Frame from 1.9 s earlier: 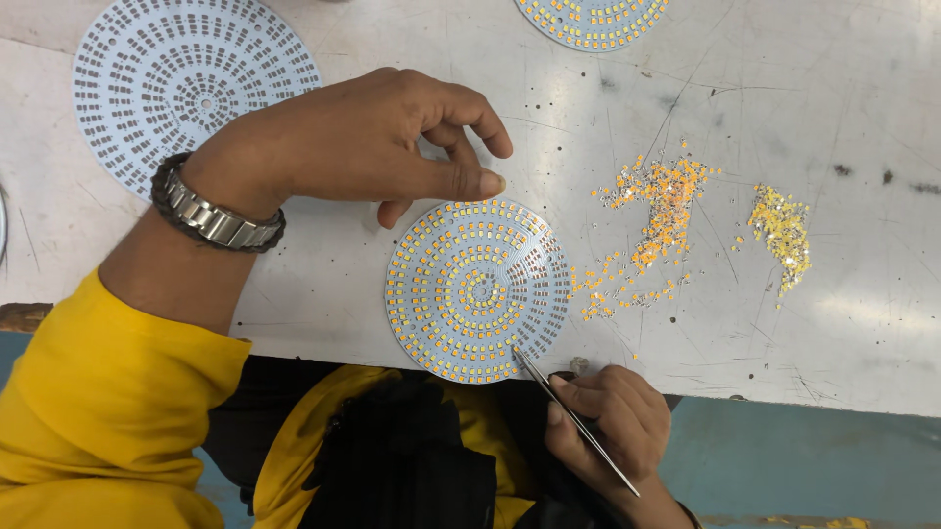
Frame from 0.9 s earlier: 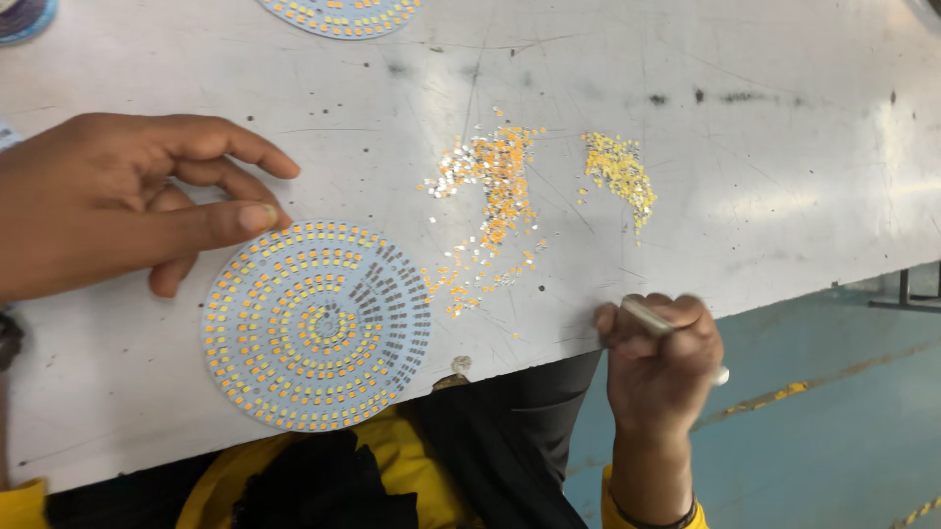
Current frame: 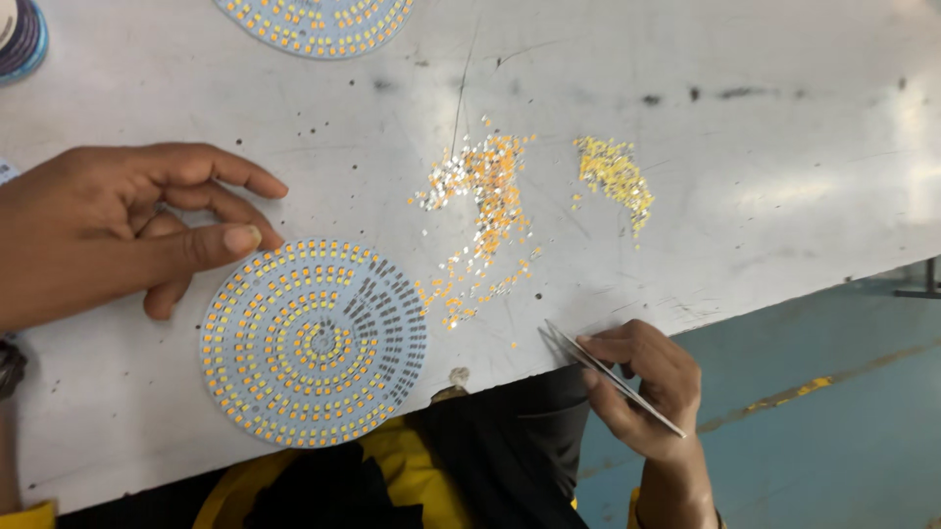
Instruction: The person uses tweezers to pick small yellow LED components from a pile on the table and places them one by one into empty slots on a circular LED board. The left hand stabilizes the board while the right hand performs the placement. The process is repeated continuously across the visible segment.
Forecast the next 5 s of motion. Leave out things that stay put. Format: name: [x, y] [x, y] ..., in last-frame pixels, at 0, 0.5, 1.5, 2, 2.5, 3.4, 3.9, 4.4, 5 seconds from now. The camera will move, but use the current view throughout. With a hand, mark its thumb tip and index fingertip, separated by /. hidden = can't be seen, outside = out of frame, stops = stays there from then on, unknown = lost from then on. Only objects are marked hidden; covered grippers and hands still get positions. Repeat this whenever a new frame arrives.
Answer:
metal tweezers: [617, 381] [576, 411] [487, 448] [522, 385] [519, 389] [496, 433] [524, 388] [516, 386] [504, 420]
small yellow-orange LED chip: [513, 345] [513, 345] [403, 397] hidden hidden hidden hidden hidden hidden
left hand: [260, 232]/[262, 197] [243, 234]/[255, 197] [288, 232]/[303, 195] [274, 240]/[291, 203] stops
right hand: [588, 370]/[596, 350] [548, 391]/[564, 383] [462, 424]/[468, 411] [490, 365]/[506, 349] [490, 373]/[501, 356] [465, 415]/[470, 399] [498, 368]/[507, 355] [487, 372]/[499, 351] [469, 407]/[479, 394]

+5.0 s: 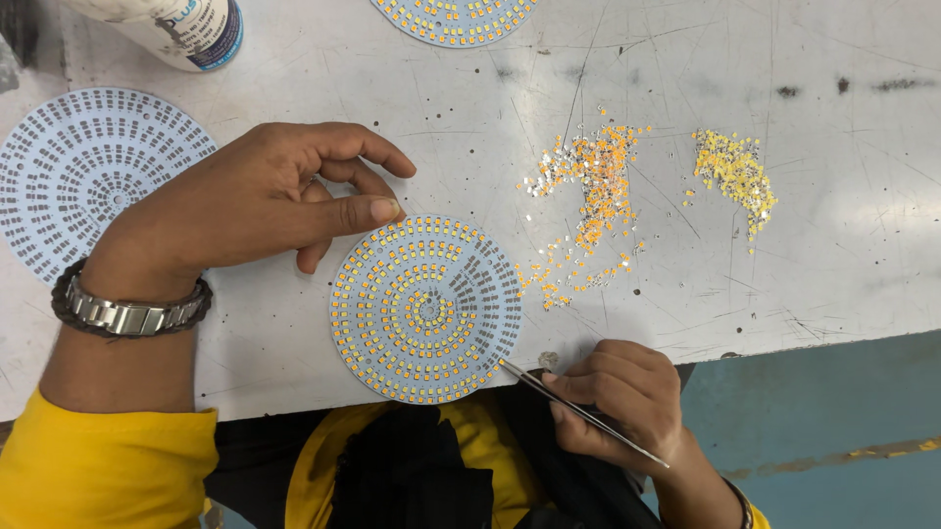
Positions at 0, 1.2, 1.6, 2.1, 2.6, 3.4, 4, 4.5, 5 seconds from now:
metal tweezers: [585, 414] [604, 359] [605, 356] [593, 398] [612, 355] [604, 368] [609, 370] [607, 382] [645, 341]
small yellow-orange LED chip: hidden hidden hidden hidden hidden [527, 318] [527, 317] [515, 340] hidden
right hand: [550, 396]/[561, 384] [571, 336]/[584, 318] [576, 341]/[587, 326] [558, 390]/[566, 369] [582, 341]/[595, 322] [570, 361]/[581, 340] [574, 361]/[581, 336] [569, 378]/[574, 354] [606, 328]/[616, 314]

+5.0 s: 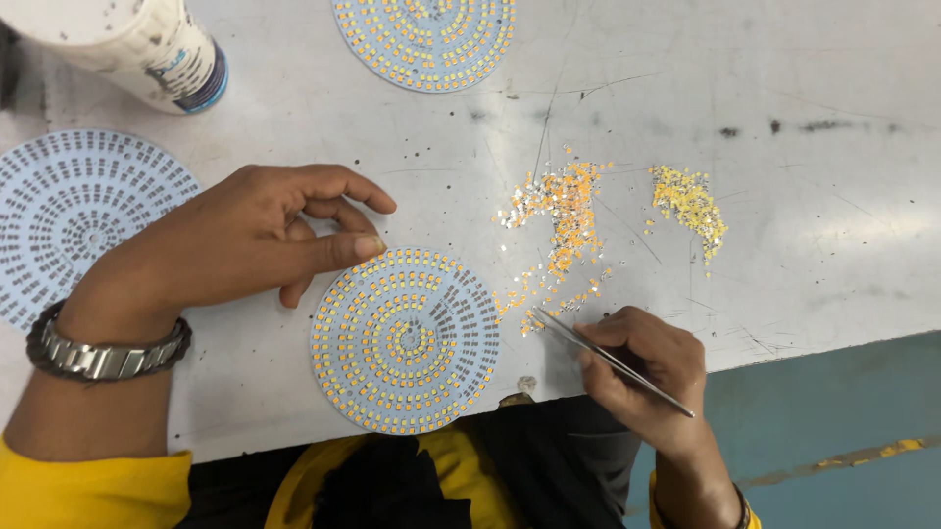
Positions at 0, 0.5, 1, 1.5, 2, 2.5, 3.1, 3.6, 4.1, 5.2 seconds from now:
metal tweezers: [616, 363] [604, 370] [587, 391] [611, 373] [595, 373] [594, 373] [585, 376] [606, 368] [616, 388] [589, 360]
small yellow-orange LED chip: hidden hidden hidden hidden hidden hidden hidden hidden [520, 357] [495, 345]
right hand: [579, 351]/[589, 337] [570, 359]/[580, 339] [554, 394]/[558, 372] [567, 370]/[573, 354] [564, 368]/[570, 348] [563, 368]/[563, 348] [553, 381]/[554, 362] [577, 362]/[578, 345] [580, 378]/[589, 369] [561, 367]/[559, 350]

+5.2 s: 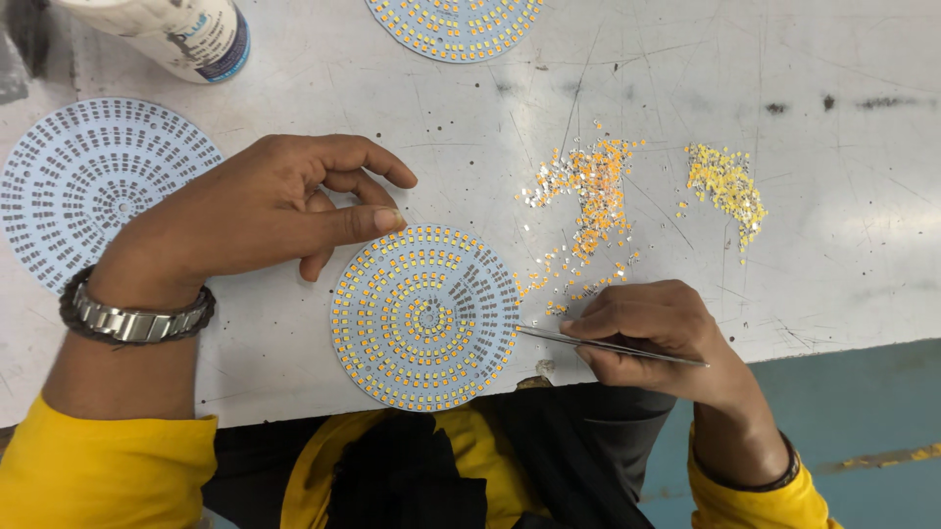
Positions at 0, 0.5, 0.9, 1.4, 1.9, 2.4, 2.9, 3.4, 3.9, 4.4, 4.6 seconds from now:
metal tweezers: [612, 347] [623, 348] [643, 337] [635, 343] [637, 337] [640, 337] [629, 335] [612, 328] [616, 321] stops
right hand: [582, 352]/[580, 335] [593, 349]/[592, 330] [615, 331]/[612, 314] [601, 342]/[608, 323] [605, 336]/[608, 315] [608, 332]/[609, 315] [595, 341]/[595, 320] [582, 336]/[573, 319] [582, 326]/[578, 307] [583, 325]/[575, 303] [587, 327]/[583, 309]

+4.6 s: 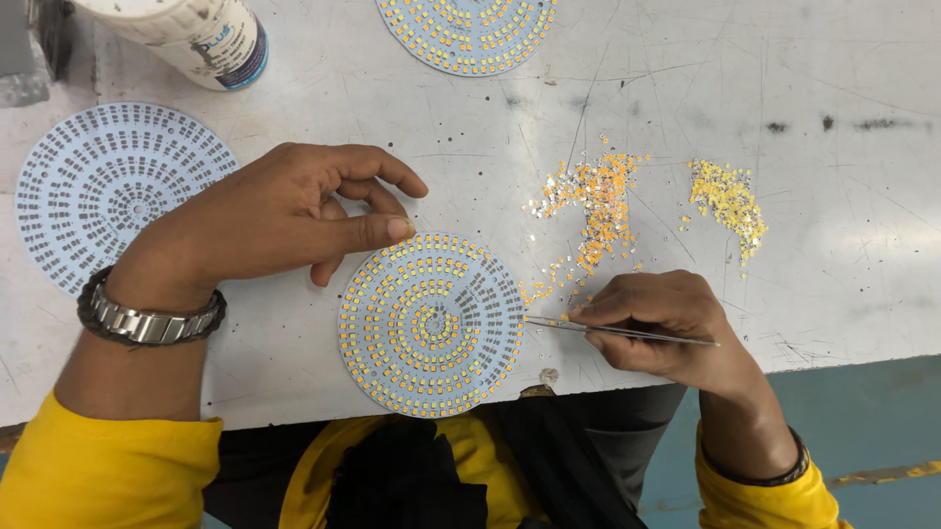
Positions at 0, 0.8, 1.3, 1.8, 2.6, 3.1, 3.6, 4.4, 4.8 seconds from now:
metal tweezers: [622, 332] [616, 326] [617, 307] [633, 326] [590, 412] [640, 414] [625, 373] [619, 367] [581, 415]
left hand: [404, 234]/[416, 204] [407, 232]/[419, 202] [405, 234]/[423, 201] [412, 232]/[423, 199] [428, 223]/[429, 188] [417, 232]/[430, 197] [405, 236]/[414, 202] [399, 238]/[411, 204] [409, 233]/[421, 203]
right hand: [589, 337]/[586, 319] [591, 337]/[582, 314] [593, 315]/[585, 287] [593, 326]/[593, 310] [555, 392]/[564, 379] [603, 390]/[613, 373] [592, 350]/[602, 339] [586, 345]/[596, 327] [550, 395]/[552, 377]

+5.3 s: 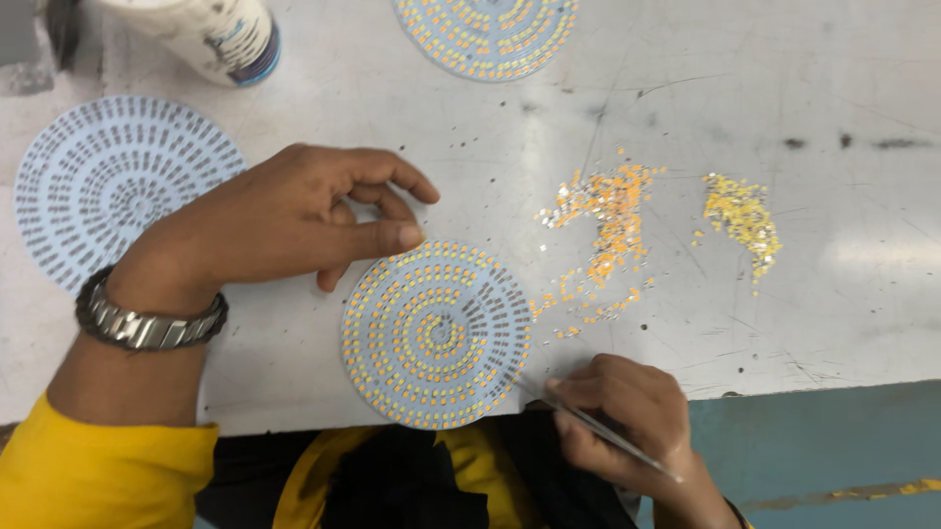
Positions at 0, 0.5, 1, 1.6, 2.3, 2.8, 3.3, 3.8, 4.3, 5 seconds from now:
metal tweezers: [600, 429] [616, 378] [622, 387] [618, 385] [586, 420] [611, 371] [606, 365] [614, 398] [594, 398] [609, 352]
right hand: [558, 403]/[565, 383] [581, 359]/[590, 336] [586, 373]/[594, 355] [583, 373]/[593, 354] [551, 407]/[554, 385] [575, 359]/[587, 340] [571, 358]/[581, 329] [573, 384]/[578, 365] [554, 396]/[557, 370] [571, 347]/[579, 321]

